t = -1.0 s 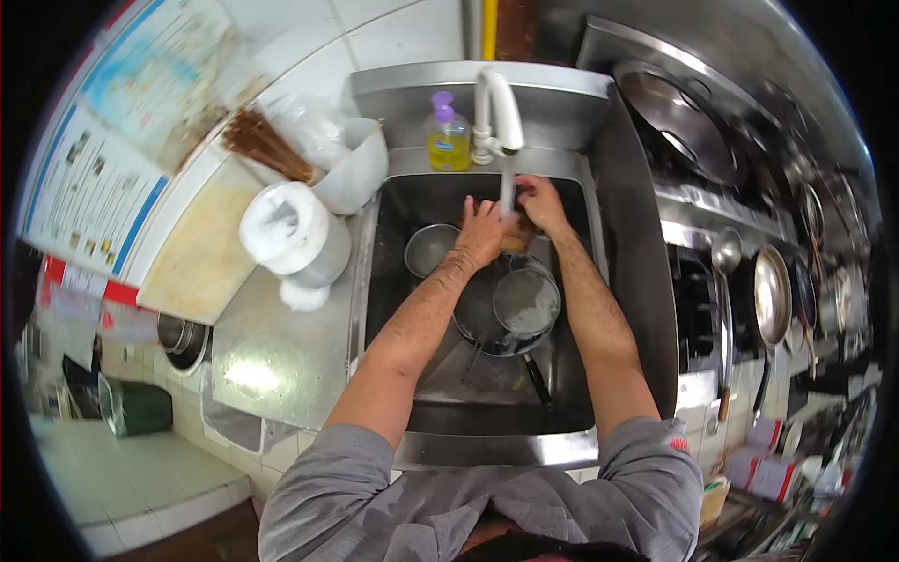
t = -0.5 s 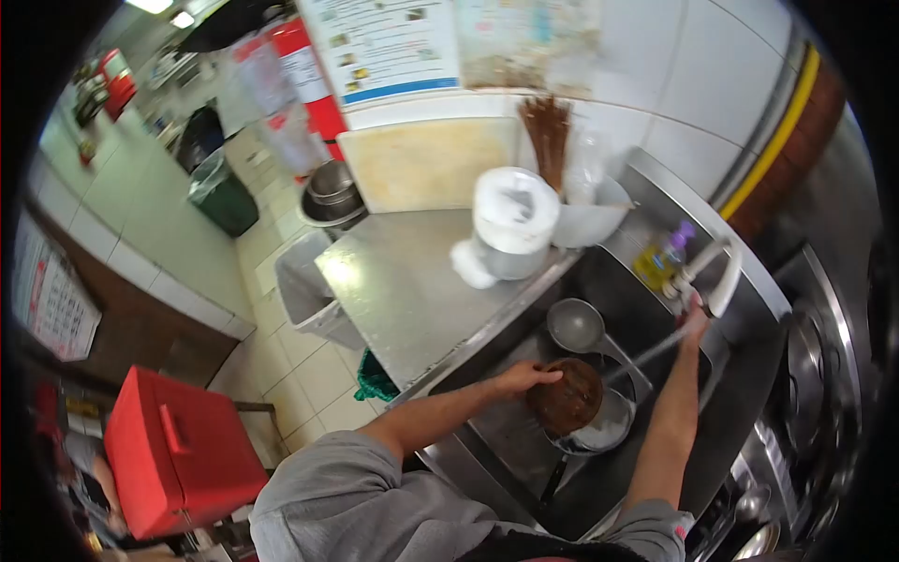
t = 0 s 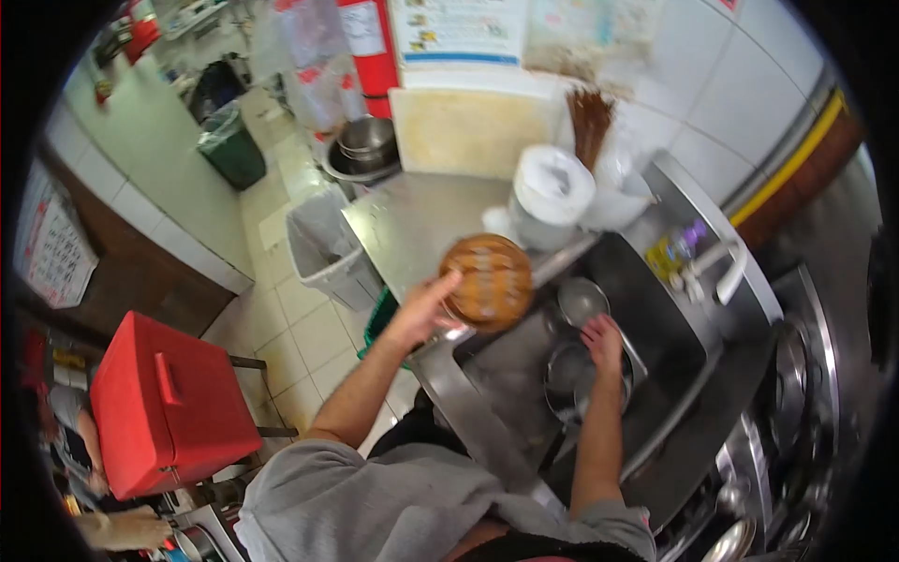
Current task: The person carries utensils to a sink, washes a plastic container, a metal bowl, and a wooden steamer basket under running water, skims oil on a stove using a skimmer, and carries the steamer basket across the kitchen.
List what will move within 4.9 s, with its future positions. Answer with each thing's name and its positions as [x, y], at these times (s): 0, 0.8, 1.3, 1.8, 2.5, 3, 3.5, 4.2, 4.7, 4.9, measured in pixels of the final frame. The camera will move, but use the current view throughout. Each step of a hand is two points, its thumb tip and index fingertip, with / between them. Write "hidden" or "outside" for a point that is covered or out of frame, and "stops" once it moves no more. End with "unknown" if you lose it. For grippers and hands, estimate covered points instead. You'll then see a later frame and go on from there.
round bamboo steamer basket: [486, 281] [394, 252] [305, 269] [230, 250] [230, 156] [226, 127] [246, 91] [251, 72] [245, 72] [227, 70]
left hand: [454, 275]/[463, 281] [386, 278]/[369, 250] [297, 294]/[293, 272] [222, 262]/[219, 240] [209, 258]/[210, 264] [211, 192]/[212, 197] [188, 104]/[183, 105] [188, 78]/[183, 78] [178, 88]/[175, 87] [176, 92]/[174, 89]
right hand: [605, 315]/[603, 313] [537, 400]/[544, 394] [322, 301]/[321, 263] [235, 253]/[243, 242] [229, 156]/[236, 155] [227, 125]/[231, 126] [248, 89]/[251, 89] [252, 70]/[253, 71] [245, 71]/[246, 72] [229, 68]/[230, 68]

